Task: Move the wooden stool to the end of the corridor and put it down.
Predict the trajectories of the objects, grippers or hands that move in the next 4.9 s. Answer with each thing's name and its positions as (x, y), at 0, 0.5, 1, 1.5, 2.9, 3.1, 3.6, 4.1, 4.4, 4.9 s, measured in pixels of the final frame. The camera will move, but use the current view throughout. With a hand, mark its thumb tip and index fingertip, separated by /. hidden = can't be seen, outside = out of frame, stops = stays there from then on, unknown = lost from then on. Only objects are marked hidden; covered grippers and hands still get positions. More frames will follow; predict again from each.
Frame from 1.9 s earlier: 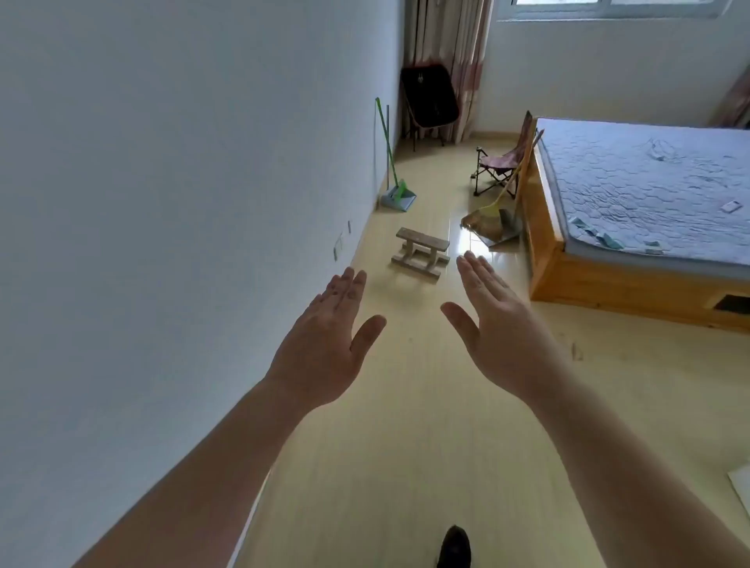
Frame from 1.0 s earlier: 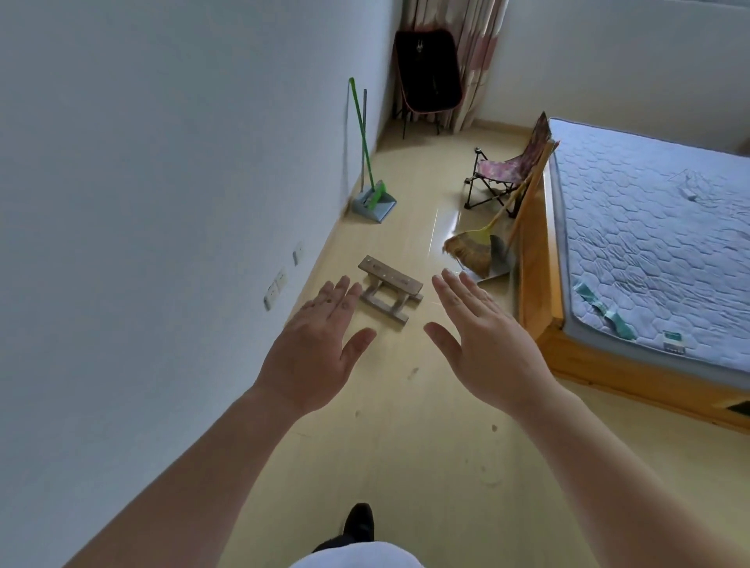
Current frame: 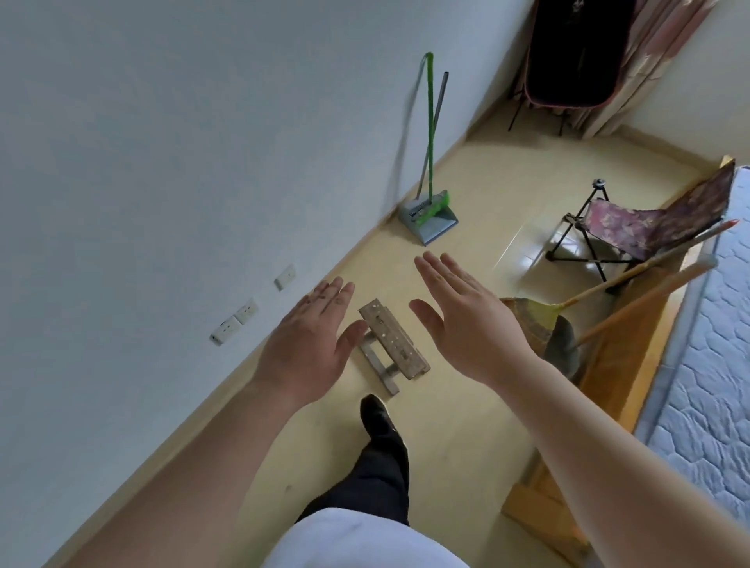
small wooden stool: (393, 342) (393, 342) (393, 342) (391, 340) (385, 335) (375, 323) (337, 302) (255, 340) (190, 409) outside
left hand: (362, 319)/(350, 281) (379, 203)/(362, 201) (379, 238)/(365, 245) (384, 304)/(384, 313) (381, 310)/(387, 308) (375, 293)/(381, 295) (349, 251)/(355, 255) (258, 313)/(270, 320) (139, 462)/(141, 473) outside
right hand: (417, 296)/(423, 248) (416, 191)/(412, 171) (398, 220)/(387, 211) (401, 297)/(396, 293) (392, 293)/(395, 300) (389, 275)/(392, 286) (366, 233)/(370, 246) (282, 264)/(279, 289) (185, 367)/(177, 402) outside

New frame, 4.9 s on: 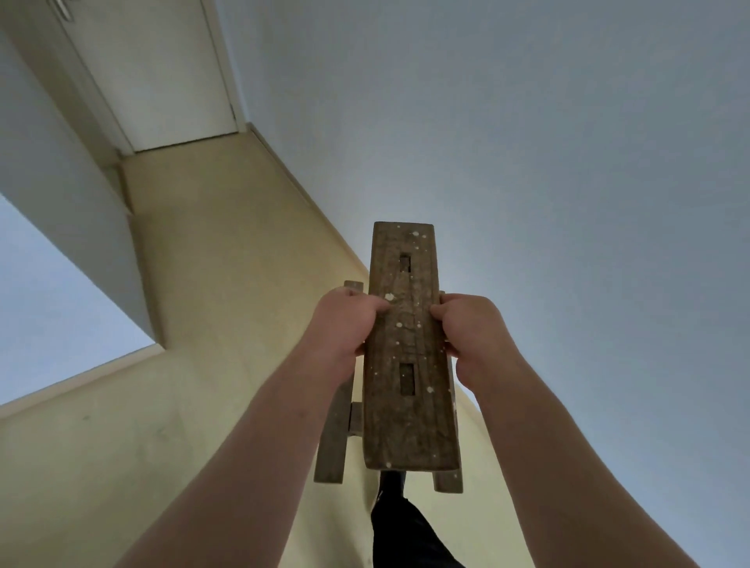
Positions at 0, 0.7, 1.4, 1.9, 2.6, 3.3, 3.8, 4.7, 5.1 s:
small wooden stool: (407, 334) (298, 159) (228, 82) (204, 45) (180, 17) (179, 5) (181, 20) (222, 112) (228, 128)
left hand: (387, 298)/(383, 301) (277, 140)/(275, 143) (211, 67)/(211, 70) (189, 35)/(187, 36) (171, 8)/(170, 11) (170, 2)/(169, 5) (176, 17)/(175, 20) (216, 111)/(216, 113) (222, 128)/(222, 130)
right hand: (437, 308)/(418, 311) (312, 141)/(300, 145) (241, 71)/(230, 67) (208, 32)/(200, 28) (187, 8)/(180, 4) outside (186, 17)/(179, 12) (226, 110)/(223, 111) (233, 126)/(226, 123)

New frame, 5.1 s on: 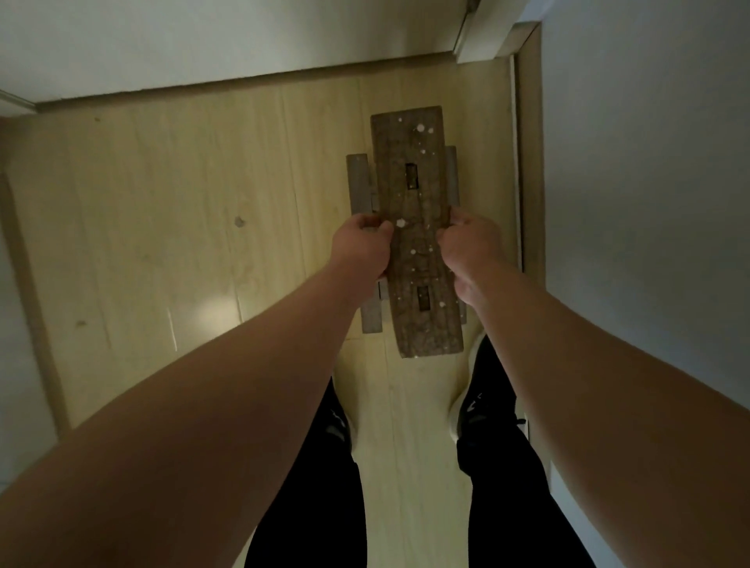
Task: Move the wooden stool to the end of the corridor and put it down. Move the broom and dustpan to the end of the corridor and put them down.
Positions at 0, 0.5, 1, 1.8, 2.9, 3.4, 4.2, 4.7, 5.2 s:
small wooden stool: (417, 232) (414, 223) (430, 168) (448, 41) (421, 26) hidden hidden hidden hidden
left hand: (386, 221)/(385, 218) (392, 246)/(384, 247) (402, 245)/(394, 240) (398, 170)/(389, 167) (402, 161)/(390, 164) (323, 38)/(322, 80) unknown
right hand: (445, 238)/(420, 213) (439, 250)/(437, 244) (451, 250)/(443, 253) (452, 183)/(446, 197) (448, 173)/(445, 187) outside/(452, 20) unknown

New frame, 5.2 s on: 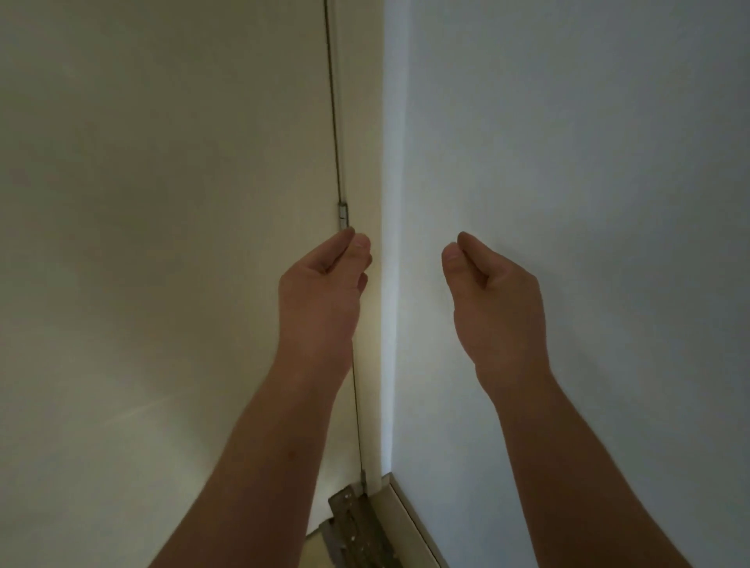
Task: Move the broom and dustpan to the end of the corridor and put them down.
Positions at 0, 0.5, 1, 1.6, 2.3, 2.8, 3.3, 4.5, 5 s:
left hand: (362, 240)/(351, 233) (670, 367)/(666, 339) unknown
right hand: (451, 249)/(463, 233) outside unknown

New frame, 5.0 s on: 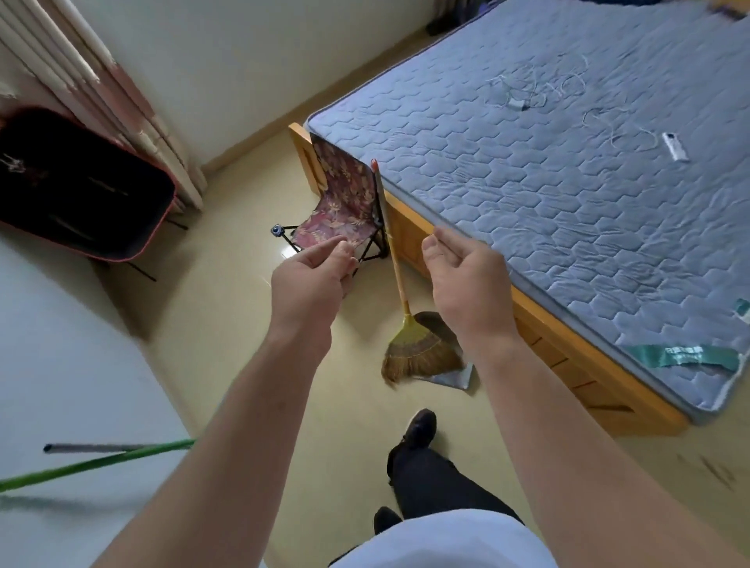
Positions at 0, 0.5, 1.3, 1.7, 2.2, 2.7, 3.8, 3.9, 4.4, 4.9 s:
straw broom with red-tipped handle: (402, 295) (402, 295) (388, 248) (387, 262) (400, 267) (424, 307) (431, 320) (431, 321) (443, 320) (497, 362)
metal dustpan with wooden handle: (449, 357) (449, 357) (449, 357) (449, 357) (449, 357) (449, 357) (428, 253) (426, 252) (420, 234) (423, 251)
left hand: (345, 246)/(346, 242) (360, 132)/(361, 131) (377, 150)/(379, 152) (374, 162)/(375, 164) (392, 149)/(397, 152) (430, 175)/(432, 169) (459, 208)/(456, 204) (450, 215)/(453, 205) (494, 191)/(510, 182) (597, 233)/(634, 234)
right hand: (428, 240)/(441, 222) (409, 130)/(419, 130) (397, 145)/(392, 141) (401, 155)/(404, 163) (419, 145)/(410, 146) (464, 148)/(466, 161) (468, 251)/(467, 242) (464, 248)/(465, 242) (473, 246)/(486, 241) (525, 266)/(527, 285)

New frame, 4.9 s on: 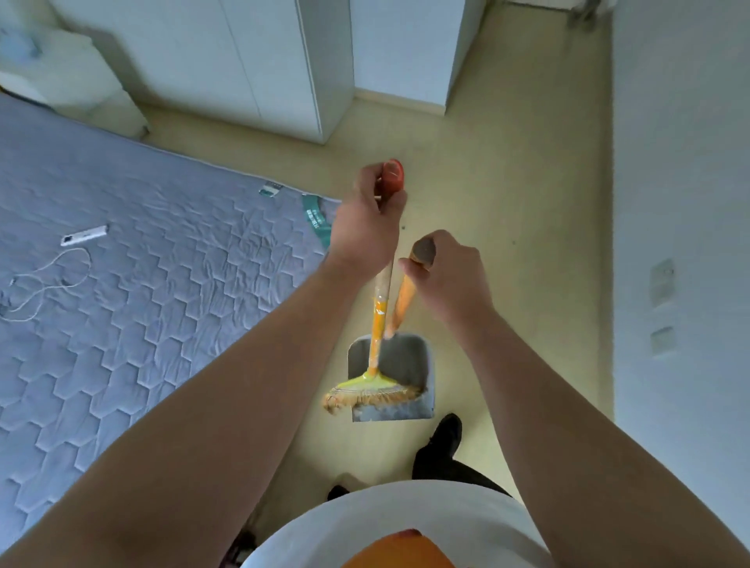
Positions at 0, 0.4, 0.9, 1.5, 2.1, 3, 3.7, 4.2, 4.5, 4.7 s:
straw broom with red-tipped handle: (379, 328) (485, 246) (560, 145) (553, 24) outside outside outside outside outside outside
metal dustpan with wooden handle: (395, 372) (459, 329) (515, 269) (515, 170) (531, 101) (554, 29) outside outside outside outside
left hand: (396, 192)/(387, 172) (534, 101)/(517, 88) (616, 14)/(609, 2) outside outside outside outside outside outside outside
right hand: (402, 257)/(421, 252) (501, 181)/(516, 183) (572, 92)/(589, 92) outside outside outside outside outside outside outside

